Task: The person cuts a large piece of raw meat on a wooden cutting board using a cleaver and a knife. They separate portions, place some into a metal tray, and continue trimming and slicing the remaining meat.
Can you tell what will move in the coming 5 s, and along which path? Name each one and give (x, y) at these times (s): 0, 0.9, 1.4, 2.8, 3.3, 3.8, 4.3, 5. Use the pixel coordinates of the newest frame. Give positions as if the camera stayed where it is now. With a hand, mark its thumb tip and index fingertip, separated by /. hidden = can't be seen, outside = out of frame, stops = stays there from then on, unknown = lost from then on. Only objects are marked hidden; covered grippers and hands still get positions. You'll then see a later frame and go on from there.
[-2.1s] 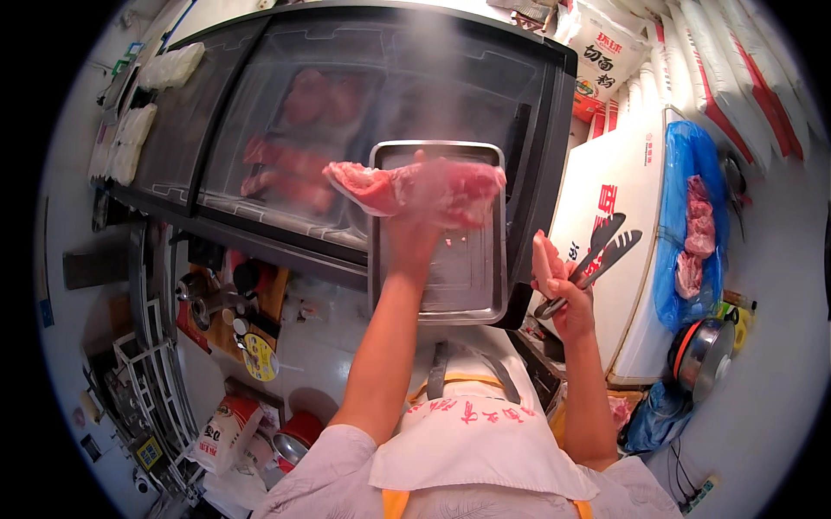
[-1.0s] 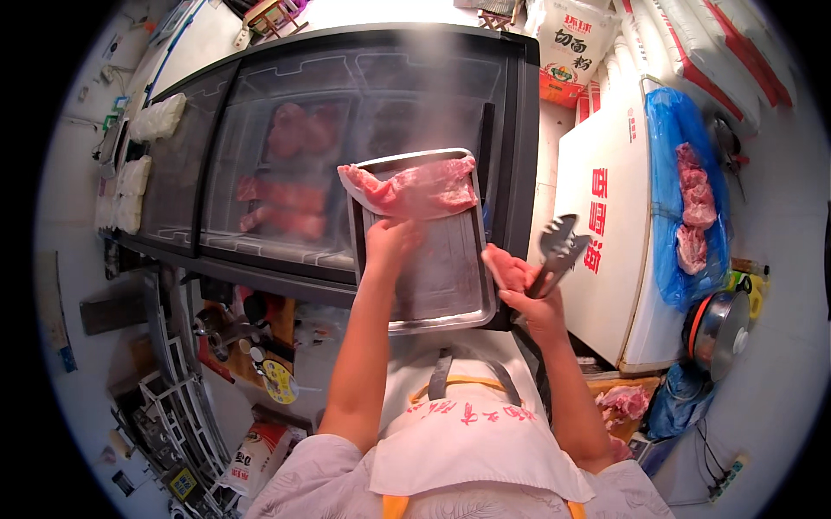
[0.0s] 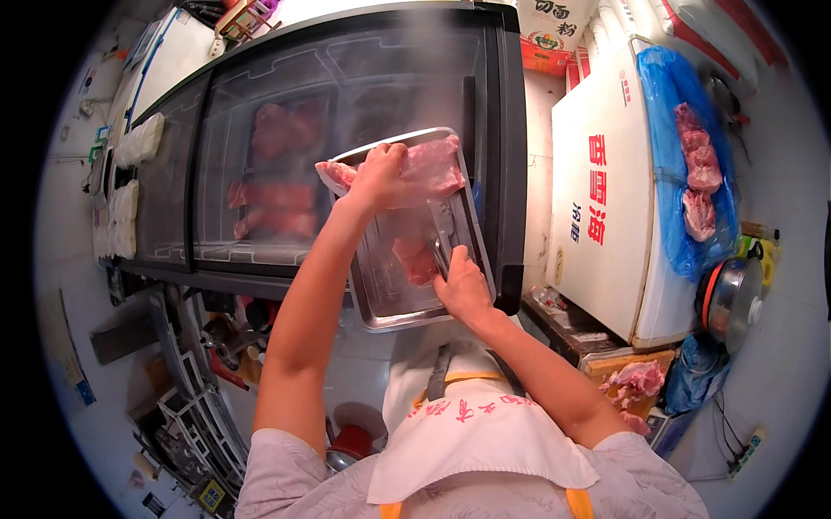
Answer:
long slab of raw pork: (405, 170) (374, 152) (521, 220) (608, 455) (607, 458) (605, 447) (607, 446) (609, 453)
pointed knife with wooden handle: hidden hidden hidden (553, 508) (541, 506) (576, 504) (584, 480) (572, 486)
left hand: (420, 187)/(406, 147) (358, 161)/(369, 142) (472, 264)/(506, 195) (610, 460)/(617, 461) (605, 463)/(609, 467) (608, 454)/(612, 454) (611, 452)/(613, 451) (610, 457)/(616, 460)
right hand: (437, 277)/(455, 261) (449, 283)/(453, 257) (556, 328)/(558, 279) (544, 500)/(548, 504) (525, 507)/(529, 510) (561, 503)/(564, 497) (569, 477)/(565, 475) (557, 484)/(551, 481)

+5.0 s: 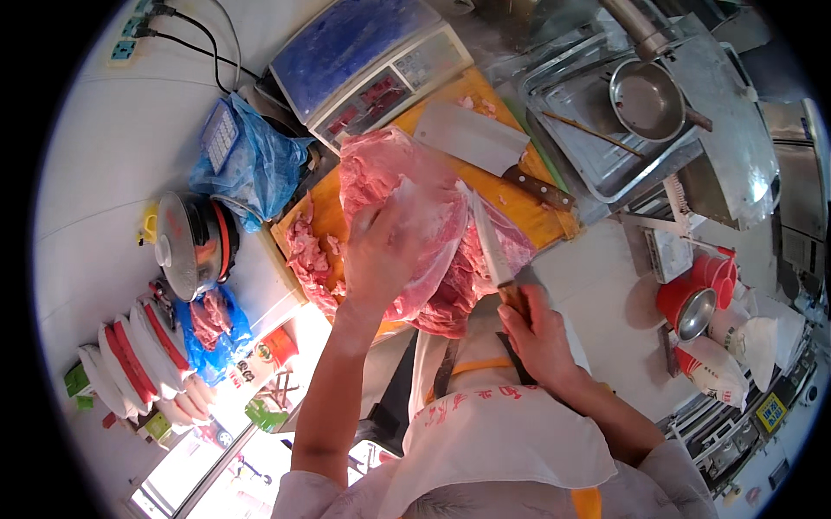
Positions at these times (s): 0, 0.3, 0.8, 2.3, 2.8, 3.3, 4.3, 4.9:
pointed knife with wooden handle: (500, 270) (484, 254) (460, 267) (435, 260) (421, 269) (429, 258) (453, 267) (428, 261)
left hand: (409, 230)/(406, 208) (433, 228)/(440, 211) (418, 221)/(413, 211) (389, 224)/(391, 226) (380, 215)/(383, 218) (394, 178)/(392, 183) (392, 212)/(389, 194) (402, 191)/(391, 184)
right hand: (502, 311)/(513, 301) (492, 299)/(499, 288) (470, 307)/(479, 299) (433, 306)/(449, 297) (425, 303)/(439, 295) (428, 287)/(440, 297) (458, 305)/(474, 299) (425, 293)/(433, 303)

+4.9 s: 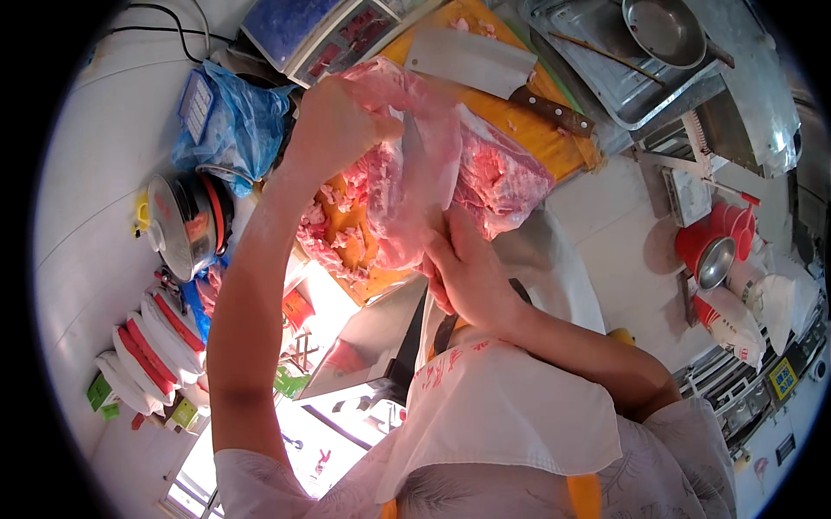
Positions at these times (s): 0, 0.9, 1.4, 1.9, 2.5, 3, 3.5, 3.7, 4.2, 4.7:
pointed knife with wooden handle: (428, 201) (468, 241) (449, 225) (457, 222) (471, 218) (467, 209) (437, 209) (430, 214) (440, 243) (467, 230)
left hand: (392, 125)/(379, 119) (423, 107)/(409, 100) (445, 107)/(435, 83) (380, 131)/(381, 106) (389, 191)/(384, 183) (391, 188)/(378, 179) (374, 202)/(375, 202) (372, 201)/(374, 201) (362, 206)/(364, 206) (364, 227)/(363, 222)
right hand: (428, 238)/(439, 249) (477, 286)/(488, 269) (445, 268)/(464, 260) (460, 271)/(470, 255) (479, 268)/(483, 257) (484, 255)/(489, 246) (468, 250)/(474, 246) (460, 250)/(466, 247) (465, 269)/(477, 263) (499, 266)/(504, 257)

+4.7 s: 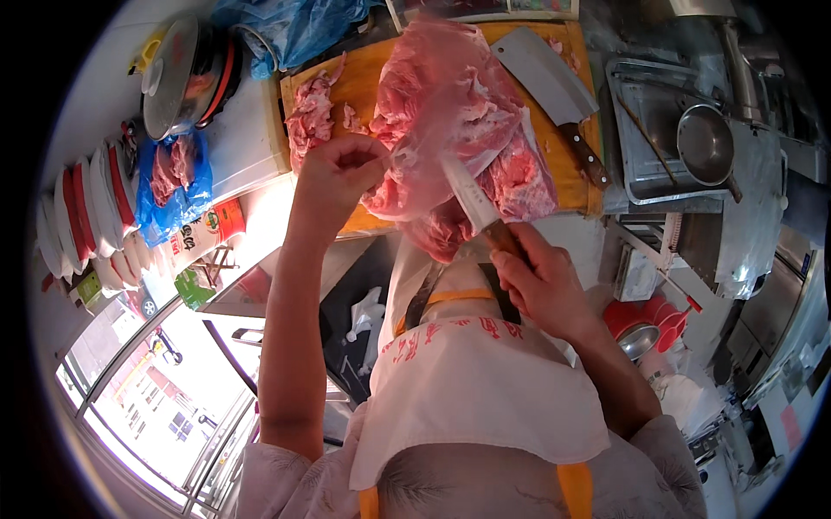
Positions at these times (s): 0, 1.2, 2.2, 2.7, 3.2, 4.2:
pointed knife with wooden handle: (482, 213) (458, 221) (498, 196) (498, 197) (511, 188) (571, 130)
left hand: (386, 163)/(385, 159) (396, 176)/(387, 170) (336, 155)/(335, 151) (357, 156)/(361, 123) (344, 163)/(346, 156) (460, 125)/(441, 94)
right hand: (498, 257)/(500, 251) (476, 250)/(480, 238) (503, 241)/(499, 232) (499, 243)/(494, 236) (511, 231)/(505, 224) (536, 167)/(550, 176)

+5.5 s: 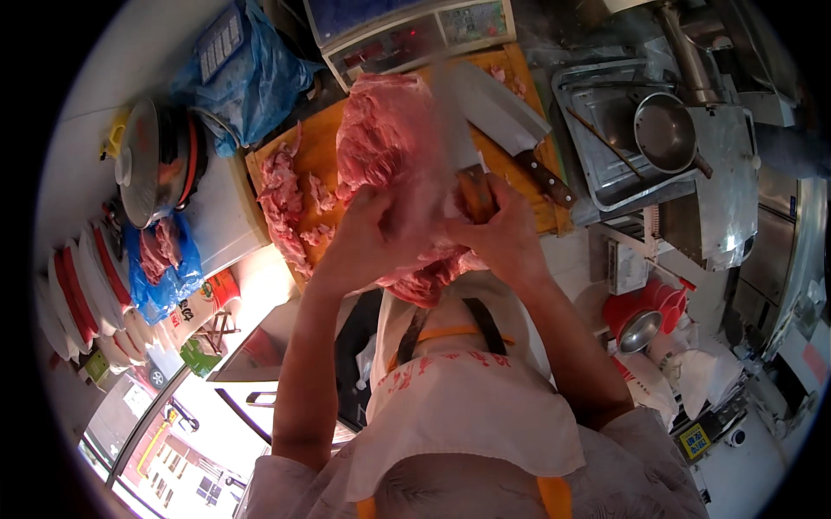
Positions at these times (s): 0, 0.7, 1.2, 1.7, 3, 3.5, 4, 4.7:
long slab of raw pork: (405, 175) (422, 230) (430, 177) (435, 175) (437, 194) (435, 199) (436, 196) (440, 191)
pointed knife with wooden handle: (465, 158) (528, 245) (497, 206) (519, 181) (509, 245) (511, 248) (492, 266) (525, 278)
left hand: (419, 239)/(404, 194) (390, 235)/(428, 196) (414, 207)/(428, 176) (467, 259)/(456, 241) (441, 249)/(438, 245) (451, 243)/(440, 231) (445, 249)/(440, 244) (454, 261)/(446, 258)
right hand: (447, 229)/(465, 201) (448, 293)/(464, 264) (459, 252)/(486, 231) (483, 232)/(500, 217) (525, 272)/(532, 268) (525, 275)/(532, 271) (507, 292)/(516, 285) (535, 302)/(541, 290)

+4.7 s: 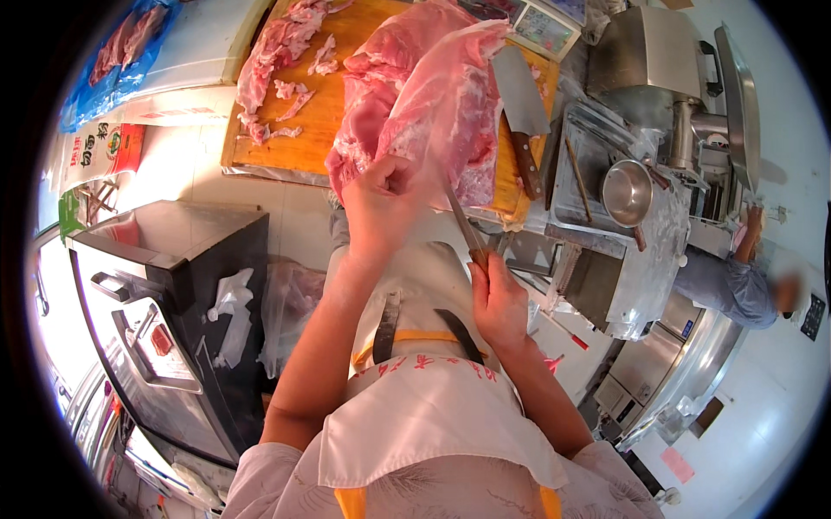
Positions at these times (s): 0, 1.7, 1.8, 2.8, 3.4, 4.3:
long slab of raw pork: (445, 114) (440, 124) (440, 124) (442, 127) stops
pointed knife with wooden handle: (473, 241) (482, 230) (483, 228) (474, 270) (473, 288) (476, 252)
left hand: (418, 185)/(411, 178) (414, 213)/(409, 203) (413, 212)/(409, 202) (395, 200)/(390, 198) (390, 200)/(389, 199) (419, 194)/(407, 207)
right hand: (472, 270)/(482, 261) (489, 258)/(499, 258) (490, 255)/(500, 256) (481, 295)/(490, 297) (478, 315)/(484, 311) (486, 276)/(493, 271)

